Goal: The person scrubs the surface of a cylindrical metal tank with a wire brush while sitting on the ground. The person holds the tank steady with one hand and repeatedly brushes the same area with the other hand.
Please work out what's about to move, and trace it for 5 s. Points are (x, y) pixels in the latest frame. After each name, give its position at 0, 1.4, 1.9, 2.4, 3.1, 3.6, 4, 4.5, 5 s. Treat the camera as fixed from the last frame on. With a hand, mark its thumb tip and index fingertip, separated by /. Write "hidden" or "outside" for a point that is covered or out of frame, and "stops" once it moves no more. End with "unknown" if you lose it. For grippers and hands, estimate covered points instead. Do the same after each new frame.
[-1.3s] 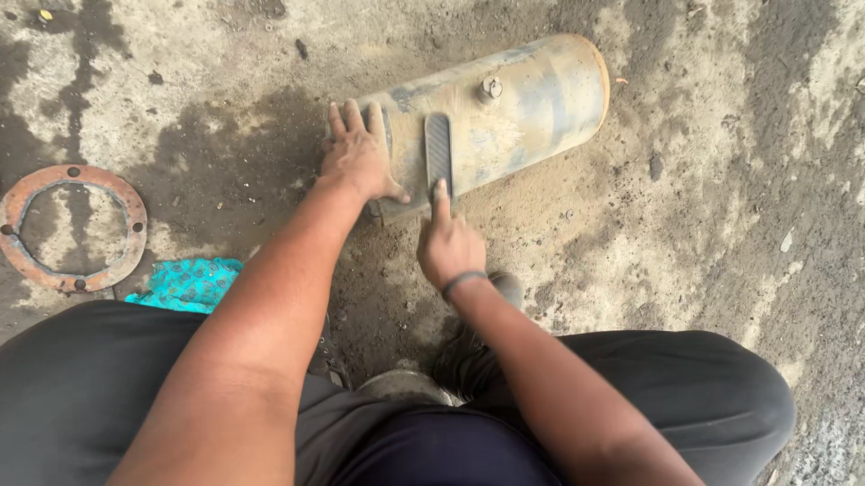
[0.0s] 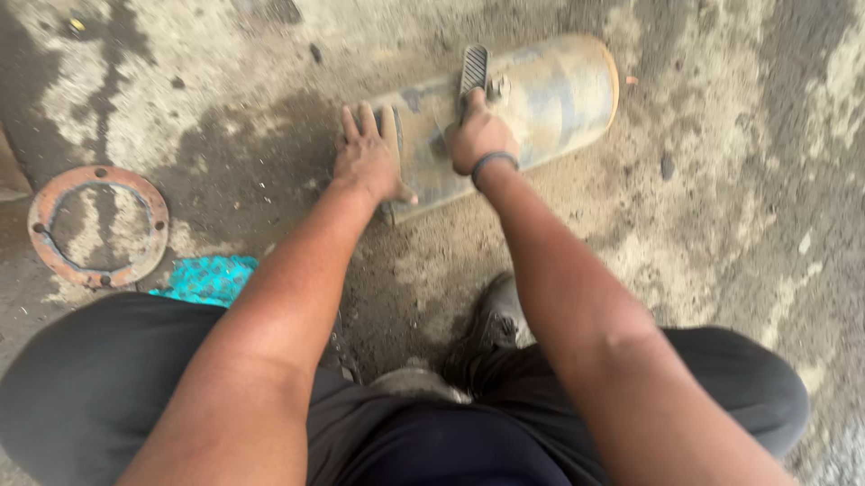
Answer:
wire brush with dark ribbed back: (472, 88) (446, 155) (440, 153) (441, 138) (461, 101) (454, 114) (437, 144) (437, 135) (439, 129)
right hand: (451, 122)/(472, 105) (444, 195)/(455, 154) (426, 200)/(445, 153) (437, 191)/(449, 145) (451, 139)/(469, 113) (448, 161)/(459, 131) (441, 191)/(442, 159) (438, 185)/(444, 147) (438, 180)/(445, 136)

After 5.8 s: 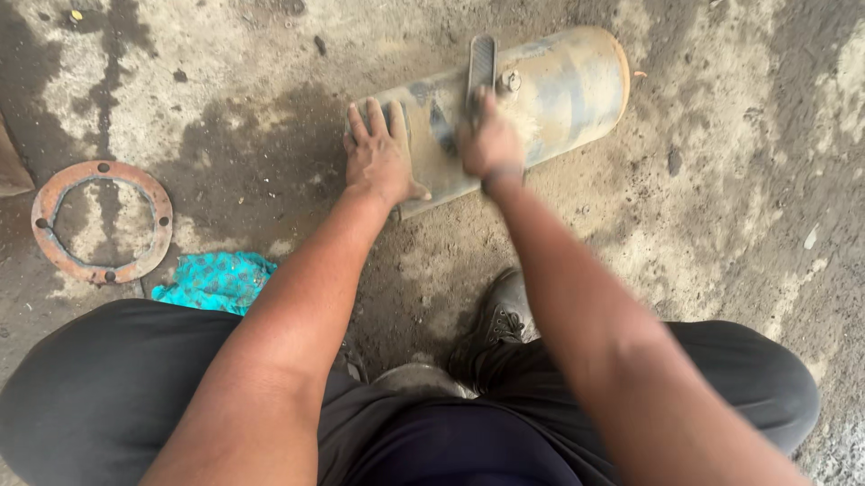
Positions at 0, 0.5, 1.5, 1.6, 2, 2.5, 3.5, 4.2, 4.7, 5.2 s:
wire brush with dark ribbed back: (480, 85) (477, 113) (477, 169) (472, 116) (466, 182) (467, 164) (438, 98) (476, 182) (464, 123) (459, 96)
right hand: (463, 122)/(481, 93) (455, 155)/(475, 125) (457, 209)/(476, 172) (462, 168)/(479, 136) (458, 219)/(469, 182) (457, 206)/(469, 165) (431, 147)/(443, 102) (459, 219)/(477, 181) (456, 175)/(477, 130) (452, 155)/(471, 115)

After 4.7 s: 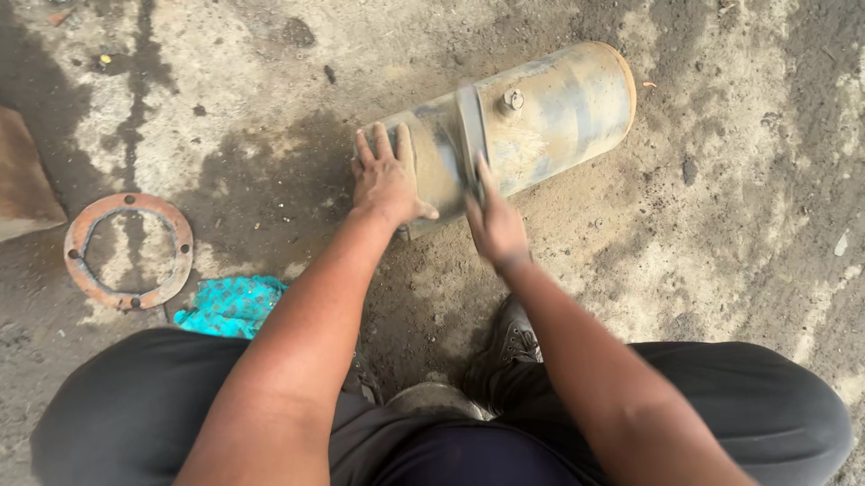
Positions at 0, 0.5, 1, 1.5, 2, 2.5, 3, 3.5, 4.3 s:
wire brush with dark ribbed back: (473, 143) (467, 117) (458, 95) (454, 97) (476, 111) (482, 145) (503, 166) (493, 162) (549, 100)
right hand: (467, 194)/(486, 149) (463, 174)/(480, 134) (453, 161)/(468, 113) (453, 152)/(465, 100) (471, 166)/(488, 116) (471, 203)/(488, 158) (474, 209)/(509, 176) (455, 193)/(500, 168) (516, 146)/(548, 111)

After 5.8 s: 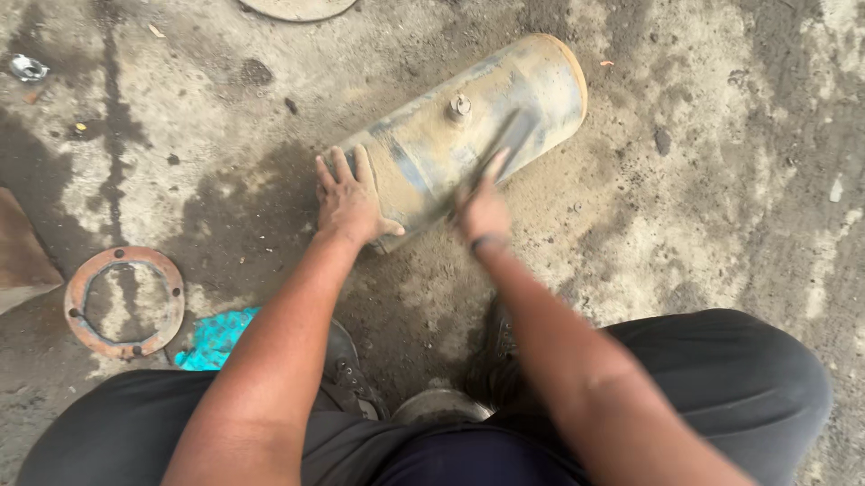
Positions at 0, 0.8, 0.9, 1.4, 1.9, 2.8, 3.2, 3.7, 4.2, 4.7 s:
wire brush with dark ribbed back: (500, 155) (499, 131) (463, 188) (485, 146) (509, 119) (499, 142) (453, 201) (473, 159) (488, 122) (494, 104)
right hand: (464, 179)/(498, 158) (465, 164)/(492, 130) (435, 218)/(470, 183) (450, 183)/(489, 148) (477, 156)/(509, 118) (471, 187)/(500, 145) (432, 240)/(463, 195) (445, 197)/(478, 151) (466, 169)/(499, 119) (472, 160)/(497, 100)

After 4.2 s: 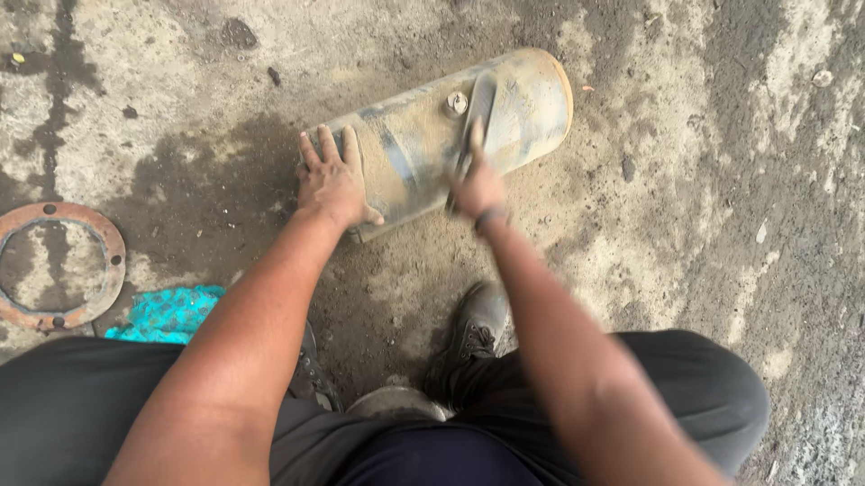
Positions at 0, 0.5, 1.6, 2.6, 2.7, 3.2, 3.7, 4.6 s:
wire brush with dark ribbed back: (474, 124) (481, 107) (479, 108) (476, 90) (480, 117) (486, 97) (478, 102) (496, 121)
left hand: (382, 225)/(341, 122) (383, 223)/(340, 120) (390, 218)/(351, 117) (391, 217)/(357, 118) (393, 215)/(356, 115) (394, 218)/(357, 118) (395, 217)/(357, 115) (392, 208)/(355, 109)
right hand: (448, 168)/(485, 123) (454, 160)/(484, 103) (467, 168)/(485, 104) (478, 136)/(479, 77) (470, 169)/(487, 108) (466, 149)/(488, 94) (484, 146)/(480, 86) (514, 140)/(527, 160)

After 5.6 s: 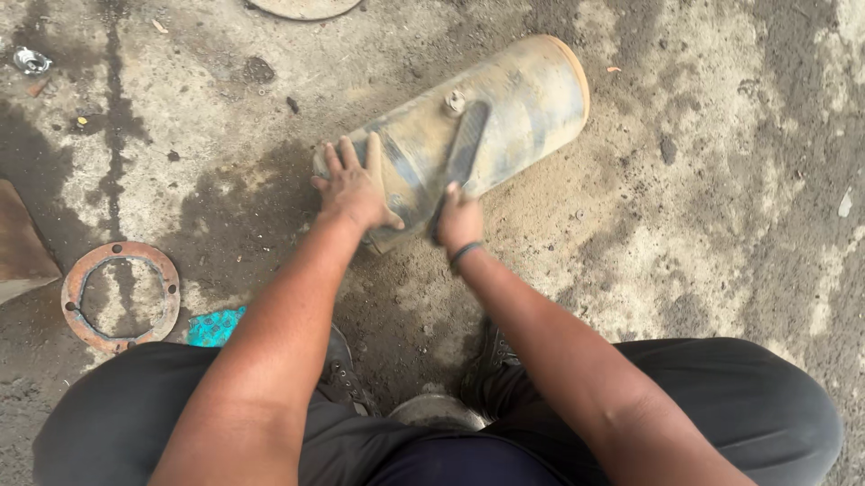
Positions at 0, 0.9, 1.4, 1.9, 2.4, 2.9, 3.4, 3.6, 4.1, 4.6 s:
wire brush with dark ribbed back: (461, 158) (476, 141) (476, 145) (485, 120) (490, 100) (491, 97) (497, 98) (464, 189) (469, 176) (475, 168)
right hand: (456, 173)/(456, 183) (464, 176)/(450, 189) (466, 172)/(454, 198) (479, 143)/(475, 171) (486, 123)/(477, 151) (493, 112)/(484, 142) (485, 142)/(493, 133) (460, 202)/(463, 210) (463, 187)/(458, 195) (469, 184)/(460, 204)

